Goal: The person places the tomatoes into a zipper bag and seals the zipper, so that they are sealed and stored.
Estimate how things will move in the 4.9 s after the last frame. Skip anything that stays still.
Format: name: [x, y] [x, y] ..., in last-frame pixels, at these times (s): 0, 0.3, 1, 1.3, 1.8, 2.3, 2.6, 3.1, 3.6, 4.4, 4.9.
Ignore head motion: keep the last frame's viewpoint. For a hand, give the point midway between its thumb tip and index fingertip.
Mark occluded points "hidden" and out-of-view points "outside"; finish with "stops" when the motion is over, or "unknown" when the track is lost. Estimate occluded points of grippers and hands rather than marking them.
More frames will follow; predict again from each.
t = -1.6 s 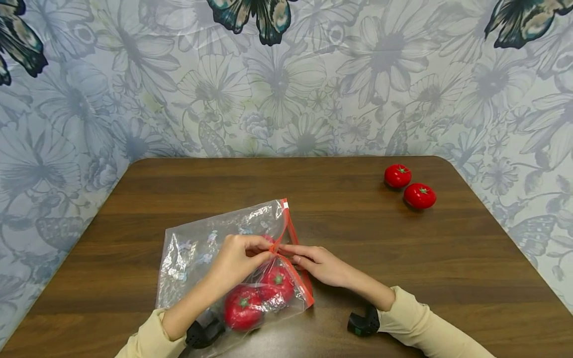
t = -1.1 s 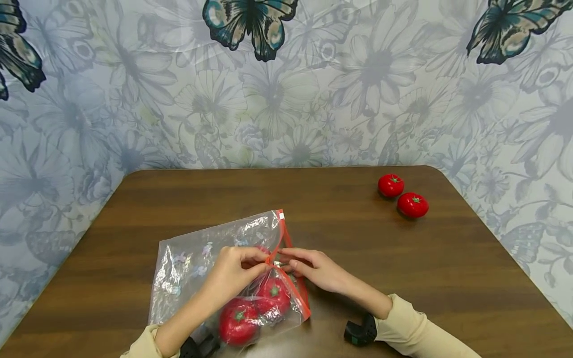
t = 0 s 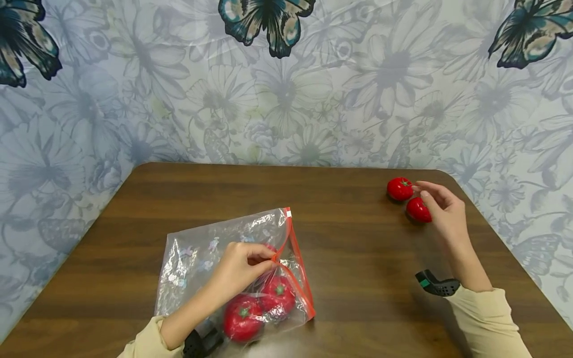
red tomato: [419, 210] [419, 210] [421, 209] [420, 208] [420, 209] [421, 209] [419, 209] [417, 200] [406, 196] [372, 200] [343, 216]
right hand: [421, 188] [443, 189] [433, 202] [428, 205] [427, 207] [429, 207] [428, 206] [425, 197] [414, 193] [378, 198] [347, 215]

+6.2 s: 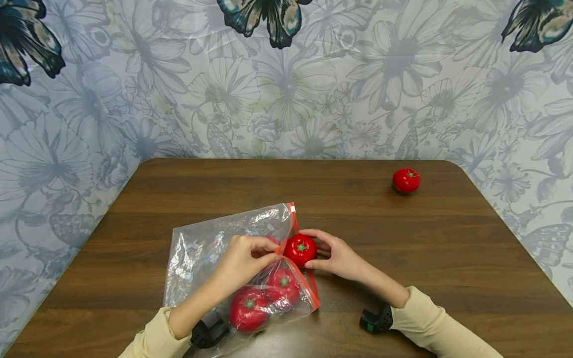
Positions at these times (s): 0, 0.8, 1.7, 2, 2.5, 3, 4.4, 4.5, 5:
clear zipper bag with orange seal: [238, 272] [245, 262] [245, 263] stops
red tomato: [300, 251] [299, 244] [281, 242] hidden hidden hidden hidden hidden hidden
left hand: [280, 258] [286, 247] stops
right hand: [301, 250] [308, 241] [295, 245] [292, 249] [328, 202] [393, 169] [413, 172] [413, 172] [407, 172]

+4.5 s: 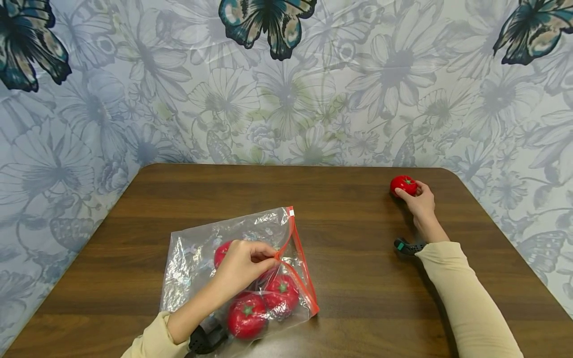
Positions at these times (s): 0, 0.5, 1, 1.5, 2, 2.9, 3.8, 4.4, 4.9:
red tomato: [403, 187] [399, 186] [383, 185] [363, 191] [344, 208] [309, 248] [296, 261] [293, 263] [281, 262]
right hand: [411, 184] [405, 184] [389, 181] [369, 188] [348, 206] [312, 247] [298, 259] [303, 259] [293, 262]

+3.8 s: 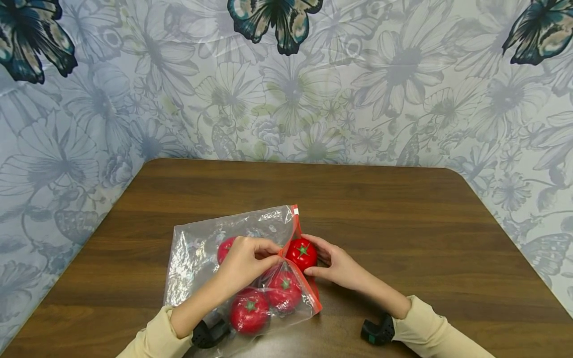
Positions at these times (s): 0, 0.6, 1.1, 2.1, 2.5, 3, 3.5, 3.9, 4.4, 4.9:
clear zipper bag with orange seal: [240, 273] [240, 274] [241, 276] [242, 276] [242, 280] [244, 281] [268, 277] [292, 267] [304, 247] [302, 241]
red tomato: hidden hidden hidden [248, 279] [248, 279] [248, 279] [272, 291] [297, 293] [303, 272] [299, 271]
red tomato: [301, 255] [298, 256] [286, 255] [275, 258] [275, 258] [275, 258] [281, 254] [286, 262] [281, 248] [277, 249]
left hand: [284, 260] [284, 260] [286, 262] [287, 263] [286, 236] [289, 216] [265, 207] [249, 208] [244, 198] [248, 185]
right hand: [303, 254] [308, 254] [297, 256] [318, 321] [318, 332] [323, 333] [365, 284] [381, 240] [387, 202] [381, 188]

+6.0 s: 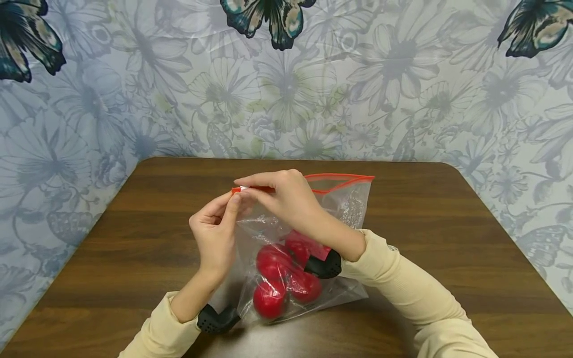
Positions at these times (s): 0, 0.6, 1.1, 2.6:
right hand: [237, 188] [244, 188] [290, 190] unknown

